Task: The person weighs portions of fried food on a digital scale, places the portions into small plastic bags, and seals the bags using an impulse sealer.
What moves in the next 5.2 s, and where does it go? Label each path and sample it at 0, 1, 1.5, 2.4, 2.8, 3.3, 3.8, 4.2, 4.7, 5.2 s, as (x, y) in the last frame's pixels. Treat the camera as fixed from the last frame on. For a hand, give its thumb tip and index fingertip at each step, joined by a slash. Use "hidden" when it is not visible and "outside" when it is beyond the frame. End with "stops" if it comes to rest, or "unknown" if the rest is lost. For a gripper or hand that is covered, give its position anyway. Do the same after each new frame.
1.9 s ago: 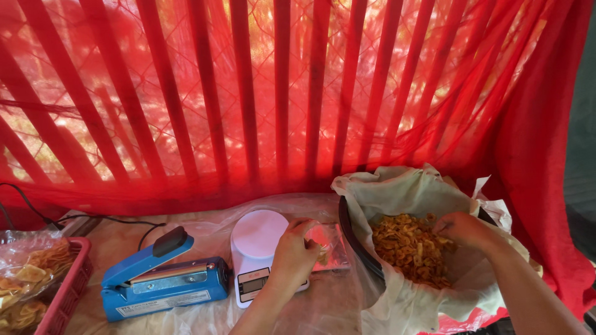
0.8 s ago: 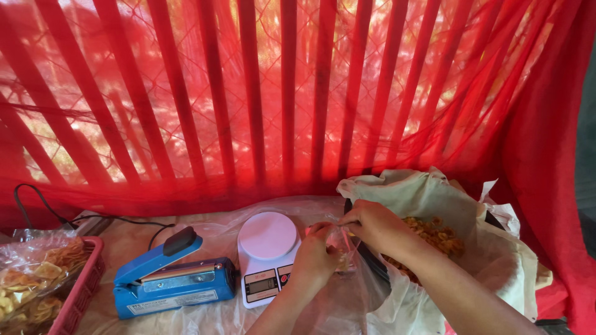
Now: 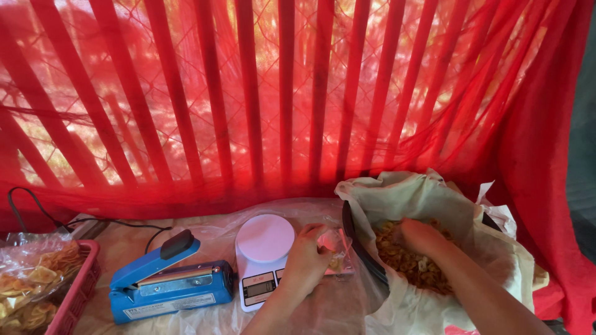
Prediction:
small clear plastic bag of fried chips: (333, 254) (336, 257) (340, 258) (321, 250) (333, 251) (336, 255) (326, 254) (324, 254) (323, 253) (324, 249)
fried chip: hidden hidden hidden hidden hidden hidden hidden (391, 220) (358, 219) (313, 218)
left hand: (328, 248)/(329, 226) (327, 253)/(330, 230) (339, 253)/(338, 231) (312, 237)/(316, 229) (318, 241)/(322, 225) (326, 244)/(332, 227) (317, 243)/(322, 225) (317, 243)/(321, 225) (314, 241)/(318, 226) (309, 239)/(314, 223)
right hand: (402, 240)/(398, 234) (400, 237)/(395, 228) (348, 243)/(329, 234) (376, 208)/(370, 207) (401, 225)/(398, 223) (350, 221)/(346, 217) (389, 226)/(383, 222) (387, 215)/(386, 212) (337, 237)/(325, 229) (328, 227)/(313, 224)

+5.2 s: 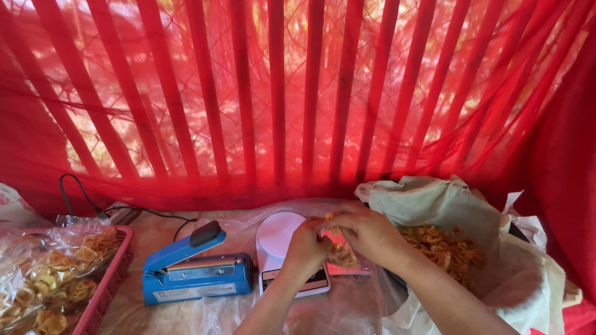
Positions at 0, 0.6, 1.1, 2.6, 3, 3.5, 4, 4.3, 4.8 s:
small clear plastic bag of fried chips: (341, 250) (323, 249) (295, 224) (284, 226) (273, 223) (267, 222) (267, 222) (267, 222) (280, 225)
fried chip: hidden hidden hidden hidden hidden (355, 227) (398, 222) hidden hidden
left hand: (325, 241)/(331, 225) (305, 239)/(311, 227) (287, 225)/(286, 211) (272, 257)/(284, 235) (269, 256)/(275, 228) (323, 303)/(346, 276) (324, 305)/(352, 280) (312, 269)/(333, 249) (279, 248)/(286, 236)
right hand: (345, 229)/(331, 225) (338, 238)/(336, 236) (320, 221)/(311, 213) (317, 240)/(310, 232) (284, 237)/(284, 229) (361, 230)/(359, 222) (411, 224)/(412, 215) (435, 225)/(435, 214) (314, 250)/(298, 236)

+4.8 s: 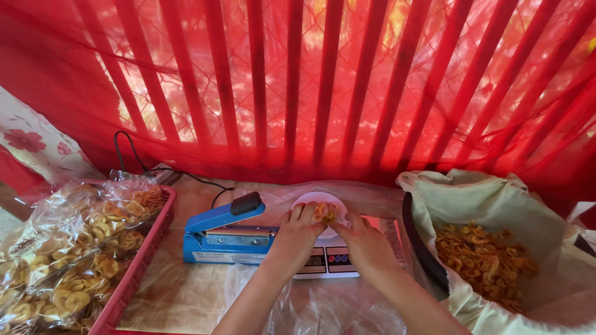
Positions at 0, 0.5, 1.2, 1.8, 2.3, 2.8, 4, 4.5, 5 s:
small clear plastic bag of fried chips: (325, 213) (338, 241) (339, 242) (342, 256) (328, 220) (320, 214) (332, 249) (318, 261) (306, 260)
left hand: (315, 235)/(324, 224) (326, 231)/(317, 223) (334, 226)/(328, 196) (326, 234)/(332, 232) (316, 215)/(318, 209) (294, 220)/(299, 209) (315, 220)/(320, 224) (296, 242)/(303, 243) (255, 254)/(263, 252)
right hand: (351, 242)/(336, 226) (357, 230)/(363, 225) (375, 233)/(370, 213) (354, 240)/(350, 238) (345, 212)/(345, 208) (359, 242)/(358, 237) (345, 228)/(338, 224) (327, 239)/(320, 238) (313, 230)/(304, 233)

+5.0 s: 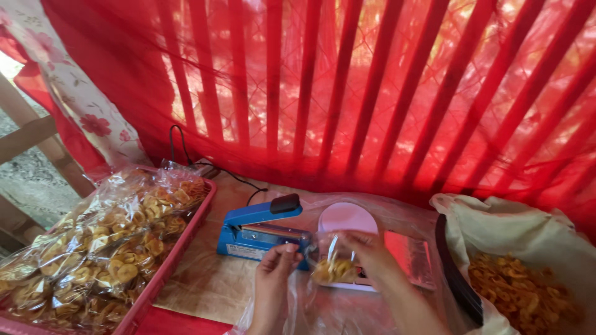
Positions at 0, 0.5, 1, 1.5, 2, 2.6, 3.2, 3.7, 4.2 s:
small clear plastic bag of fried chips: (332, 263) (264, 241) (266, 232) (269, 230) (273, 226) (268, 210) (272, 210) stops
left hand: (285, 250)/(292, 249) (247, 262)/(252, 251) (266, 243)/(265, 231) (267, 242)/(260, 232) (270, 240)/(259, 232) (271, 240)/(256, 233) (277, 240)/(255, 231) (266, 243)/(246, 241) (263, 240)/(262, 233)
right hand: (342, 236)/(333, 237) (280, 235)/(270, 223) (284, 245)/(267, 236) (291, 244)/(277, 232) (303, 239)/(296, 228) (294, 228)/(286, 212) (296, 231)/(289, 216) (298, 227)/(290, 217) (302, 229)/(291, 216)

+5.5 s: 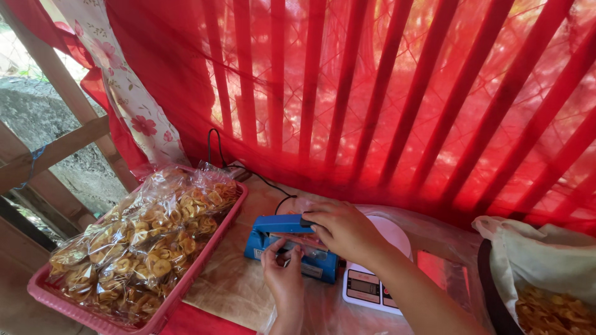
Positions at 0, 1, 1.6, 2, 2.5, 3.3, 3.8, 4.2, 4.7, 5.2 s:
small clear plastic bag of fried chips: (302, 236) (296, 218) (298, 217) (298, 217) (297, 218) (309, 241) (349, 300) (347, 300) (356, 309) (351, 317)
left hand: (297, 247)/(284, 239) (289, 247)/(274, 243) (289, 243)/(295, 250) (292, 243)/(297, 250) (294, 244)/(300, 251) (308, 245)/(311, 251) (343, 268)/(345, 262) (335, 295)/(333, 278) (347, 305)/(348, 291) (341, 300)/(346, 292)
right hand: (319, 229)/(307, 217) (324, 247)/(310, 232) (324, 247)/(311, 231) (324, 247)/(311, 231) (323, 248)/(311, 231) (328, 247)/(332, 202) (354, 296)/(350, 288) (363, 296)/(348, 289) (365, 303)/(359, 293) (361, 307)/(353, 293)

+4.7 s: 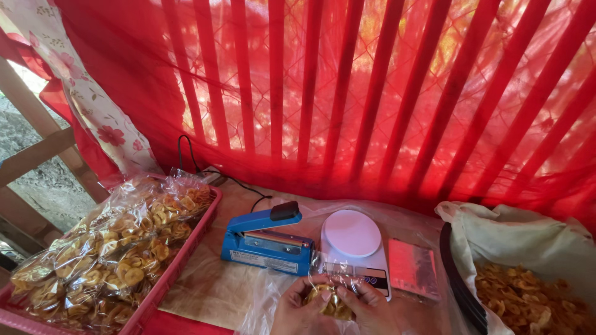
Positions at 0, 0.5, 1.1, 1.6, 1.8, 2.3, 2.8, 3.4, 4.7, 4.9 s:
small clear plastic bag of fried chips: (332, 296) (328, 304) (201, 249) (101, 228) hidden hidden hidden hidden hidden hidden
empty small clear plastic bag: hidden hidden hidden hidden hidden hidden (406, 262) (411, 261) (408, 277) (388, 269)
left hand: (325, 293)/(325, 280) (319, 289)/(324, 282) (178, 239)/(189, 235) (106, 224)/(81, 216) (119, 239)/(97, 224) (167, 242)/(148, 229) (398, 299)/(403, 286) (403, 276)/(403, 274) (380, 269)/(381, 272) (376, 260)/(368, 269)
right hand: (343, 291)/(338, 282) (338, 294)/(331, 283) (350, 296)/(341, 279) (351, 295)/(343, 280) (356, 290)/(348, 277) (421, 294)/(416, 283) (426, 289)/(425, 284) (415, 293)/(410, 281) (438, 275)/(428, 268) (430, 279)/(445, 264)

